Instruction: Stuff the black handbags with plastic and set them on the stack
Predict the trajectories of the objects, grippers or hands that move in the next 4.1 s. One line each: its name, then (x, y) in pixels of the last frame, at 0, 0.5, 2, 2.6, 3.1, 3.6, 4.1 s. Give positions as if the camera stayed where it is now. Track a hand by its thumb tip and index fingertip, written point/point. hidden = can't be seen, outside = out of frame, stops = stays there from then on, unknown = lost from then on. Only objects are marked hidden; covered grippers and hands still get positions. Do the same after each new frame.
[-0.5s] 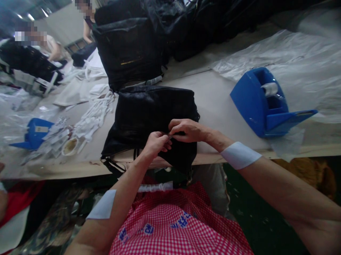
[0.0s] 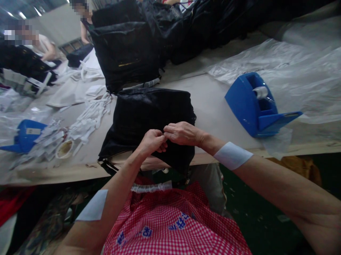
black handbag: (149, 120) (150, 122) (146, 124) (137, 128) (136, 128) (138, 130) (142, 126)
piece of clear tape: hidden hidden hidden hidden (272, 105) (266, 143) (164, 138)
right hand: (167, 136)/(169, 138) (164, 137)/(168, 139) (175, 139)/(165, 139) (305, 93)/(292, 93) (276, 106)/(285, 107) (271, 140)/(285, 142) (165, 139)/(168, 139)

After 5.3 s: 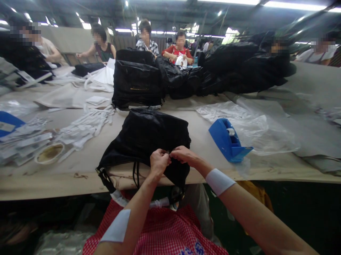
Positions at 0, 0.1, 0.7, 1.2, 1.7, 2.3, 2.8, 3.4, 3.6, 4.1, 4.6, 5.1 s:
left hand: (167, 156)/(168, 153) (168, 156)/(168, 153) (167, 156)/(167, 153) (166, 157)/(167, 153) (165, 153)/(164, 151) (164, 155)/(166, 156) (163, 153)/(164, 155) (167, 158)/(168, 160) (169, 158)/(168, 159) (167, 160)/(168, 158) (167, 155)/(168, 156) (169, 155)/(169, 154)
right hand: (171, 156)/(172, 157) (172, 156)/(172, 157) (169, 154)/(172, 157) (174, 155)/(175, 151) (168, 151)/(171, 152) (166, 154)/(173, 154) (167, 156)/(172, 153) (167, 156)/(170, 151) (167, 157)/(169, 152) (170, 150)/(169, 152) (171, 151)/(169, 153) (169, 146)/(171, 154)

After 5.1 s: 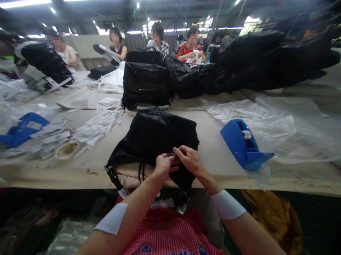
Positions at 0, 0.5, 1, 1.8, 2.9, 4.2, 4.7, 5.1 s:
right hand: (174, 148)/(177, 156) (178, 152)/(170, 152) (180, 157)/(170, 155) (183, 154)/(181, 156) (177, 157)/(177, 158) (178, 152)/(181, 154) (190, 160)/(196, 151) (190, 161)/(195, 153)

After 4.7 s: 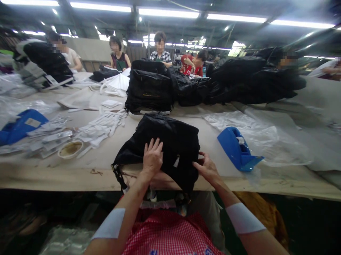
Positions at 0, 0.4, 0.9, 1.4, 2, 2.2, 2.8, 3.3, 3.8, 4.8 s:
black handbag: (163, 147) (161, 147) (162, 146) (162, 147) (163, 147) (163, 147) (164, 148) (164, 147) (164, 146) (180, 150)
left hand: (161, 153)/(165, 144) (177, 158)/(180, 157) (174, 156)/(175, 159) (167, 152)/(167, 153) (174, 149)/(173, 152) (176, 149)/(176, 152) (176, 149)/(176, 151) (178, 150)/(178, 149) (171, 158)/(173, 160) (162, 173)/(160, 145)
right hand: (193, 162)/(198, 154) (194, 162)/(197, 156) (193, 163)/(197, 156) (176, 155)/(175, 151) (179, 150)/(177, 152) (181, 150)/(179, 152) (183, 150)/(181, 151) (184, 153)/(182, 151) (186, 163)/(181, 163) (207, 145)/(197, 144)

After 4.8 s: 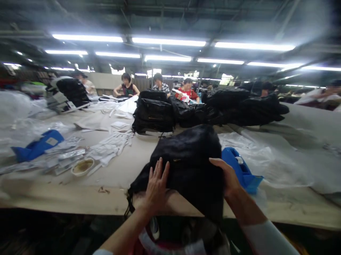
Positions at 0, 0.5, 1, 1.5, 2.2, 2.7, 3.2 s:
black handbag: (184, 170) (215, 144) (155, 110) (153, 113) stops
black handbag: (186, 113) (186, 113) (186, 113) (186, 113) (181, 112) (188, 103) (164, 153)
right hand: (207, 163)/(199, 162) (201, 152)/(204, 122) (172, 93)/(171, 90) (185, 131)/(185, 130) (183, 112)/(181, 112) (203, 106)/(203, 102) (181, 161)/(184, 164)

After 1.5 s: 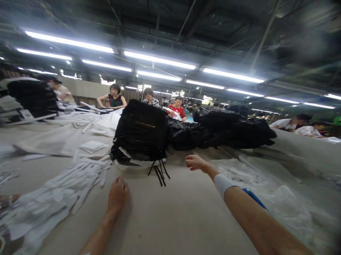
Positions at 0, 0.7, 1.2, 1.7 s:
black handbag: (181, 135) (177, 132) (190, 126) (161, 240)
left hand: (124, 183)/(125, 175) (127, 186)/(127, 176) (126, 182)/(125, 174) (114, 192)/(118, 185)
right hand: (185, 162)/(184, 161) (179, 133)/(177, 132) (211, 131)/(211, 126) (193, 247)/(198, 250)

